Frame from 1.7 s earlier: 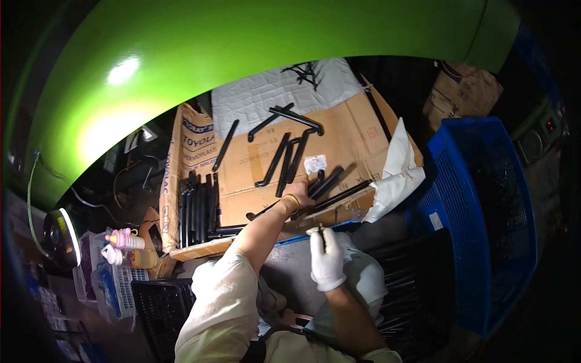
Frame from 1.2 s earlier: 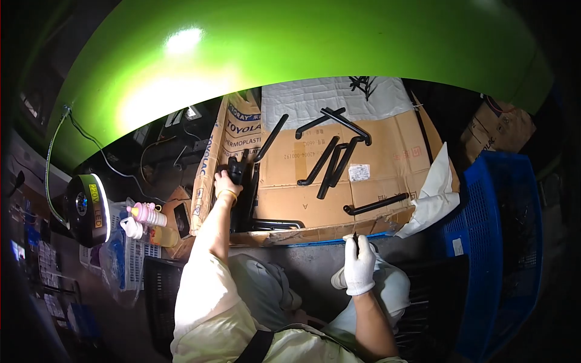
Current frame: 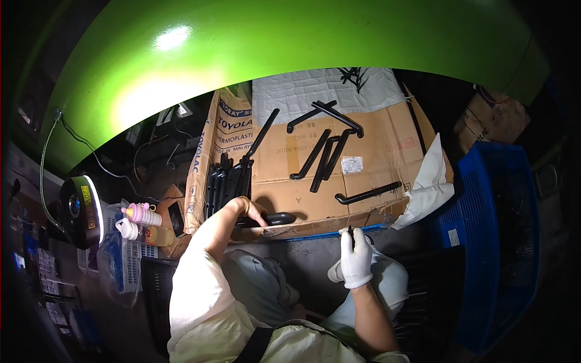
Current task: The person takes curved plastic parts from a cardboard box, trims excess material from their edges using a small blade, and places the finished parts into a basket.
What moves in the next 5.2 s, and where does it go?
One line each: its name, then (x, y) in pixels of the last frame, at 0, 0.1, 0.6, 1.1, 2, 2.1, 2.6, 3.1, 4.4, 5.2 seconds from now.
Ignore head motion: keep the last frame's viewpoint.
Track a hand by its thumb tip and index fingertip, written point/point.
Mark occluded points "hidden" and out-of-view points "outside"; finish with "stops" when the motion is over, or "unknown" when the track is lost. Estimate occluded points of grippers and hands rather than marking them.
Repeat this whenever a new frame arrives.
small bunch of curved black plastic parts: (268, 220) (267, 218) (238, 182) (211, 180) hidden hidden hidden hidden hidden hidden
curved black plastic handle: (369, 194) (369, 194) (369, 194) (369, 194) (371, 196) (361, 196) (282, 251) (260, 236) (313, 169) (387, 95)
left hand: (268, 230)/(268, 223) (264, 231)/(266, 223) (263, 185)/(261, 182) (224, 192)/(210, 186) (349, 209)/(350, 196) (340, 205)/(340, 194) (248, 235)/(253, 240) (266, 258)/(277, 246) (311, 200)/(323, 198) (317, 232)/(316, 225)
right hand: (345, 232)/(348, 236) (344, 231)/(347, 235) (343, 232)/(343, 234) (342, 232)/(341, 234) (353, 230)/(352, 230) (354, 230)/(352, 231) (313, 258)/(324, 244) (292, 274)/(293, 283) (339, 208)/(333, 220) (383, 111)/(383, 120)

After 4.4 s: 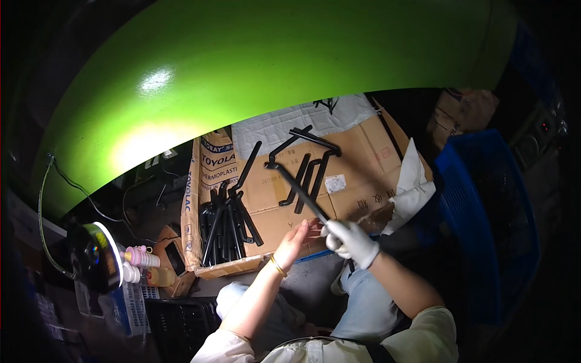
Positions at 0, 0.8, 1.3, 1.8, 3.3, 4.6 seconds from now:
curved black plastic handle: (303, 194) (367, 110) hidden hidden (280, 203) (272, 210)
bunch of thin black plastic sprues: (327, 104) (327, 104) hidden hidden (338, 136) (341, 135)
left hand: (305, 221)/(315, 219) (314, 251)/(312, 245) (314, 252)/(315, 247) (315, 250)/(316, 246) (281, 227)/(281, 224) (276, 232)/(277, 229)
right hand: (331, 224)/(328, 236) (357, 128)/(358, 137) (328, 111)/(332, 113) (344, 118)/(347, 117) (343, 124)/(346, 125) (345, 128)/(346, 128)

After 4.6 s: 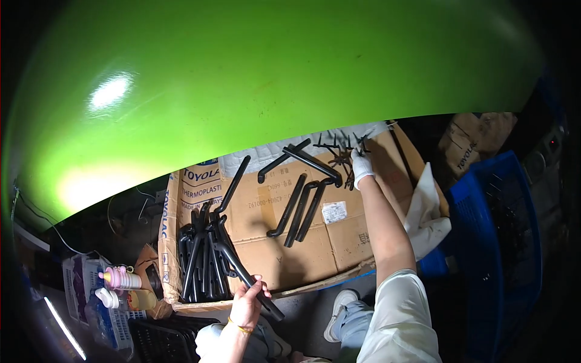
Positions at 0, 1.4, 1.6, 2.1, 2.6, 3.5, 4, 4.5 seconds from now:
curved black plastic handle: (247, 279) outside (240, 361) (241, 357) (238, 356) stops
left hand: (259, 282)/(260, 278) outside outside outside outside stops
right hand: (350, 147)/(352, 145) outside (277, 362)/(274, 362) outside outside stops

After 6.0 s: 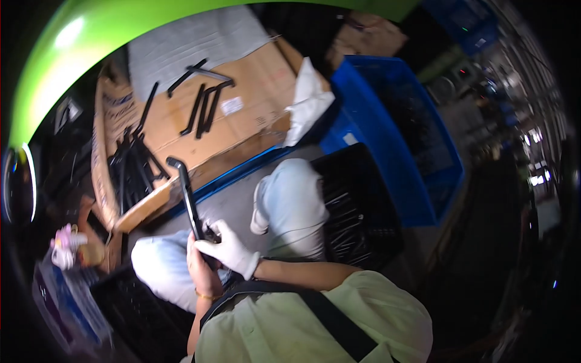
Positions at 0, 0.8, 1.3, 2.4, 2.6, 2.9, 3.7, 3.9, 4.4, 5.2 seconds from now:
small trimming blade: hidden hidden (239, 235) (206, 250) (206, 251) (206, 252) (222, 203) (225, 192) (205, 241) (222, 211)
curved black plastic handle: (192, 207) (224, 196) (216, 203) (193, 219) (192, 220) (192, 219) (206, 232) (213, 249) (198, 250) (199, 257)
left hand: (190, 239)/(197, 228) (223, 246)/(219, 223) (213, 238)/(220, 227) (191, 250)/(193, 232) (191, 249)/(192, 233) (192, 252)/(188, 234) (204, 257)/(211, 246) (210, 264)/(219, 255) (197, 246)/(205, 242) (200, 256)/(208, 252)
right hand: (198, 241)/(207, 237) (216, 205)/(222, 214) (210, 214)/(210, 214) (211, 256)/(215, 258) (212, 259)/(215, 261) (213, 259)/(217, 265) (224, 196)/(221, 190) (213, 196)/(212, 199) (209, 245)/(211, 246) (224, 218)/(227, 226)

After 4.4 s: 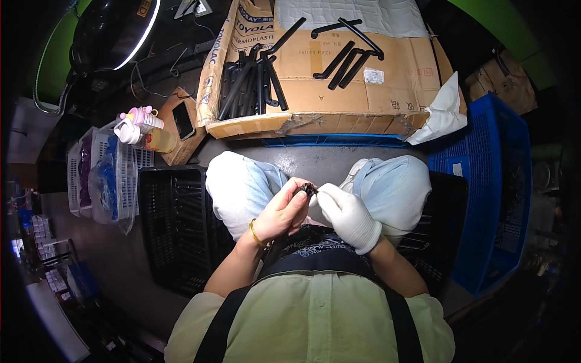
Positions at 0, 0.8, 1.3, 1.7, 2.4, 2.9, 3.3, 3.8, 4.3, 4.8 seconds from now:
small trimming blade: (317, 191) (346, 171) (335, 169) (332, 178) (339, 178) (304, 204) (304, 204) (325, 189) (326, 177) hidden
curved black plastic handle: (301, 195) (300, 203) (296, 180) (293, 182) (304, 209) (295, 206) (293, 206) (293, 201) (301, 199) (291, 208)
left hand: (304, 192)/(312, 191) (303, 204)/(311, 203) (300, 183)/(299, 170) (296, 185)/(291, 170) (292, 202)/(292, 191) (295, 205)/(295, 196) (298, 207)/(294, 198) (289, 211)/(288, 202) (278, 201)/(279, 192) (245, 181)/(264, 184)
right hand: (320, 198)/(318, 199) (346, 179)/(342, 188) (320, 168)/(319, 169) (310, 184)/(316, 179) (325, 182)/(323, 186) (308, 214)/(306, 218) (307, 216)/(304, 226) (326, 193)/(325, 205) (312, 182)/(314, 183) (311, 230)/(316, 219)

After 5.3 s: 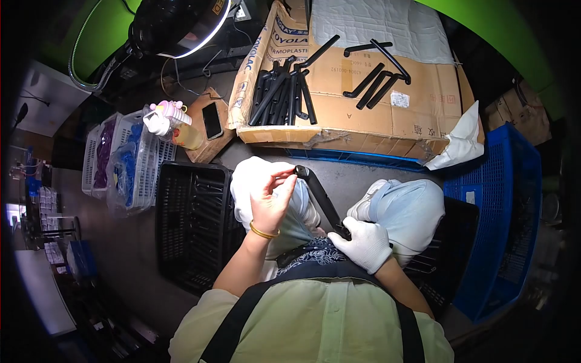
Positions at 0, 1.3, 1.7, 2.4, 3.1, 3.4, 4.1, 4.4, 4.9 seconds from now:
small trimming blade: hidden hidden hidden hidden (343, 211) (355, 201) (339, 185) (333, 194) (330, 202)
curved black plastic handle: (322, 200) (335, 197) (329, 194) (313, 183) (207, 191) hidden hidden hidden hidden
curved black plastic handle: (269, 96) (269, 96) (269, 96) (269, 96) (269, 96) (269, 96) (309, 112) (338, 139) (344, 138)
left hand: (294, 179)/(291, 167) (267, 167)/(265, 162) (296, 167)/(305, 158) (306, 161)/(313, 156) (208, 189)/(199, 194) (209, 132)/(197, 123) (297, 121)/(315, 124) (325, 153)/(344, 151) (331, 162)/(348, 158)
right hand: (333, 235)/(349, 233) (343, 230)/(358, 230) (338, 226)/(355, 227) (315, 219)/(327, 218) (335, 213)/(342, 210) (351, 206)/(357, 200) (342, 192)/(337, 196) (331, 207)/(329, 204) (330, 213)/(329, 211)

